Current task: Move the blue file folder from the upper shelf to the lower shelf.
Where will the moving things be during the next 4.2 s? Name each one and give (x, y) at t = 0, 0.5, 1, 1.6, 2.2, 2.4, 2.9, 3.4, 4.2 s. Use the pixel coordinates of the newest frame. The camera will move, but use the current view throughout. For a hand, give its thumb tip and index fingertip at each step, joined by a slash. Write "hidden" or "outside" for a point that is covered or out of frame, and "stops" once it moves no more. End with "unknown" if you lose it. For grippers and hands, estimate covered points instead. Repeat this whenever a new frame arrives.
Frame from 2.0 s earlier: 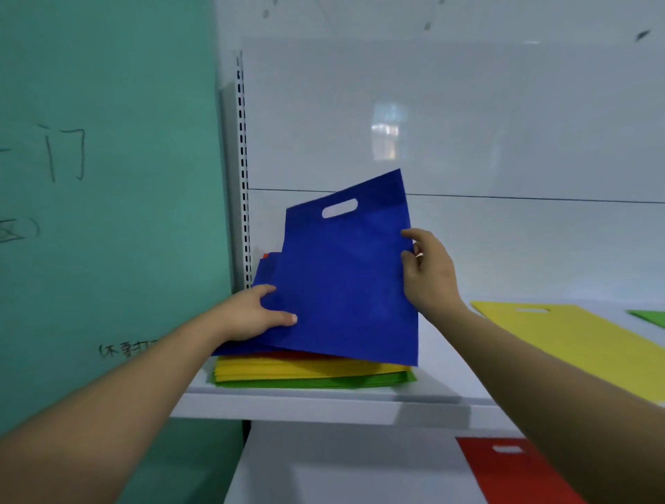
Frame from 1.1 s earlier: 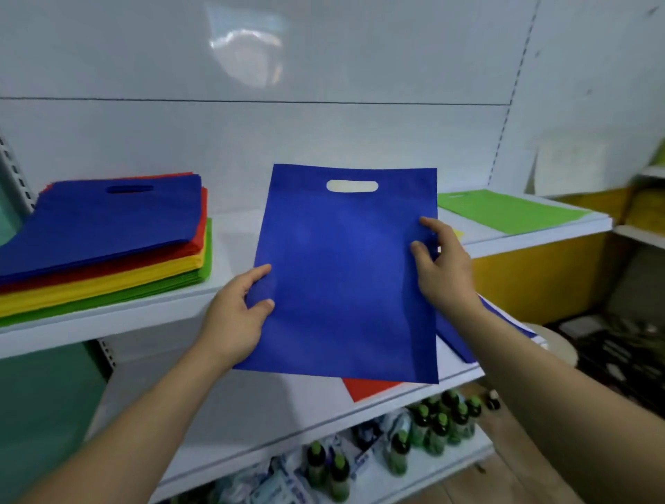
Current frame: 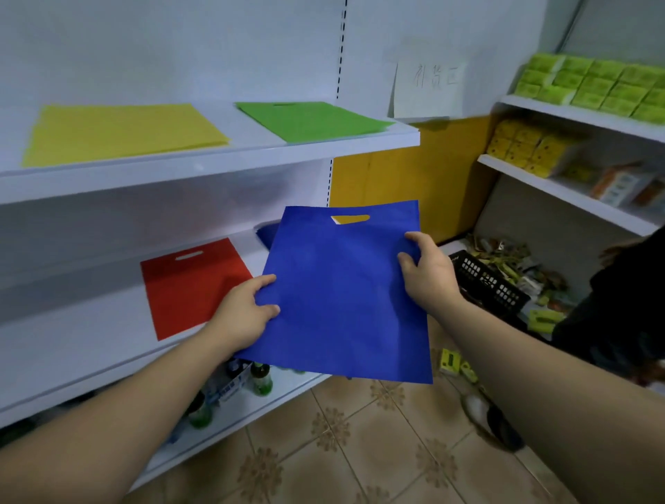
blue bag with cut-out handle: (345, 291) (331, 247) (327, 238) (323, 247) (323, 244) (326, 249) stops
left hand: (276, 303)/(274, 271) (286, 259)/(280, 240) (289, 257)/(280, 243) (330, 281)/(299, 263) (327, 278)/(300, 266) (329, 272)/(301, 260) (335, 264)/(304, 241) (200, 273)/(128, 229) outside
right hand: (402, 247)/(410, 228) (369, 216)/(375, 205) (353, 216)/(349, 205) (334, 250)/(336, 237) (336, 244)/(338, 237) (340, 238)/(342, 229) (346, 213)/(345, 197) (229, 139)/(231, 104) outside

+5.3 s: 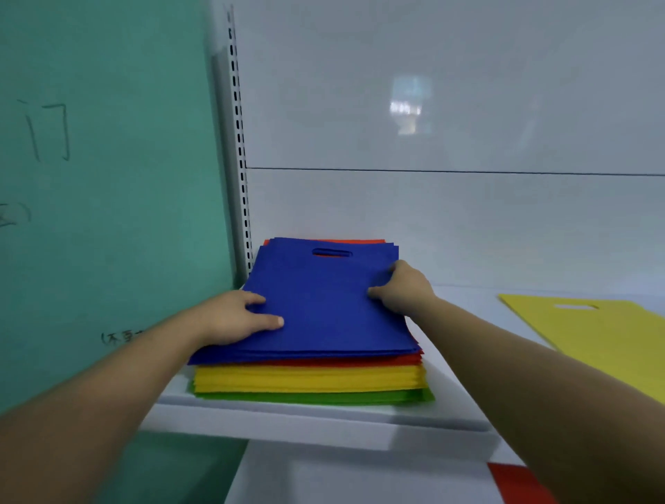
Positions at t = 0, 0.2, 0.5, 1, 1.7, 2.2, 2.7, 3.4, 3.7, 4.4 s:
blue bag with cut-out handle: (320, 296) (323, 295) (325, 290) (358, 252) outside hidden outside outside outside outside
left hand: (284, 316)/(267, 297) (285, 315)/(269, 297) (289, 316)/(267, 291) (279, 265)/(276, 233) (557, 383)/(555, 319) outside outside outside outside outside
right hand: (370, 288)/(391, 272) (384, 279)/(386, 253) (387, 265)/(382, 242) (450, 193)/(446, 168) outside unknown

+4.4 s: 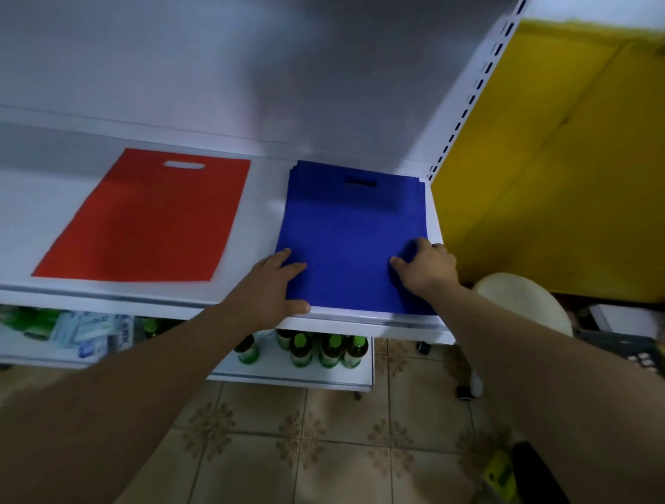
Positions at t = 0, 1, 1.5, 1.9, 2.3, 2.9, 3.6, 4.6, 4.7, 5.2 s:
blue bag with cut-out handle: (353, 237) (323, 261) (323, 261) hidden hidden hidden hidden hidden hidden hidden
left hand: (312, 303)/(302, 256) outside unknown
right hand: (391, 254)/(417, 239) outside/(164, 129) unknown

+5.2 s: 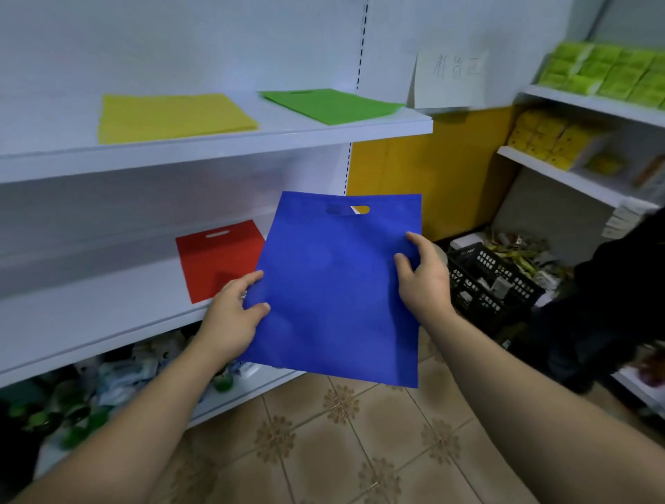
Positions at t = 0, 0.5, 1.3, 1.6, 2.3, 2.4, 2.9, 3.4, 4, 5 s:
blue bag with cut-out handle: (338, 288) (341, 254) (332, 239) (326, 237) (320, 240) (314, 234) stops
left hand: (265, 302)/(263, 270) (292, 259)/(285, 239) (316, 239)/(304, 229) (320, 238)/(303, 229) (340, 258)/(316, 243) (340, 255)/(315, 241) (338, 243)/(314, 227) (242, 219)/(196, 183) outside outside
right hand: (401, 250)/(408, 229) (385, 212)/(388, 199) (364, 211)/(362, 203) (354, 211)/(355, 203) (346, 229)/(349, 219) (347, 225)/(351, 215) (354, 204)/(356, 190) (264, 142)/(263, 112) outside outside

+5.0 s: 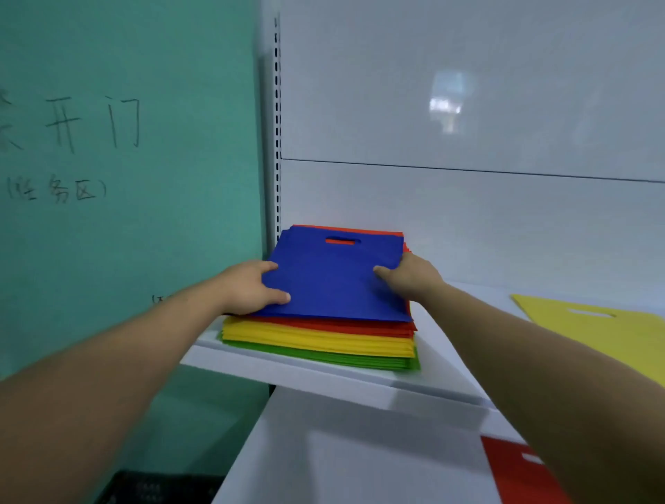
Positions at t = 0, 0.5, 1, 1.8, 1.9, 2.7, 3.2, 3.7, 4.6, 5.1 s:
blue bag with cut-out handle: (330, 274) (344, 268) (383, 247) outside outside hidden outside outside outside outside
left hand: (290, 293)/(276, 264) (298, 287)/(289, 269) (297, 248)/(299, 215) outside outside outside outside outside outside outside
right hand: (373, 266)/(397, 267) (402, 254)/(403, 233) (482, 215)/(494, 184) unknown

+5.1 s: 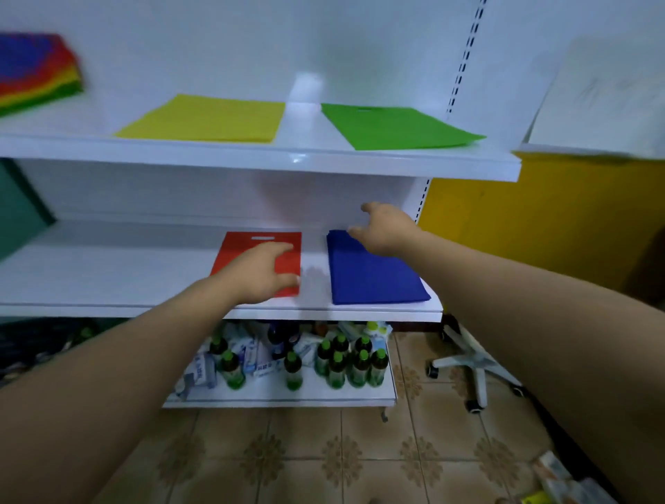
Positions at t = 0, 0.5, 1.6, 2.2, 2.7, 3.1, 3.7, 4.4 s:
blue bag with cut-out handle: (23, 56) (23, 56) (23, 56) outside outside outside (151, 160) (361, 355)
left hand: (299, 279)/(289, 242) (78, 193)/(67, 141) outside outside outside outside outside/(17, 86) (246, 311)/(275, 270)
right hand: (349, 224)/(365, 203) (152, 105)/(183, 71) outside (10, 71)/(27, 63) outside outside (76, 114)/(111, 82) (418, 373)/(484, 359)

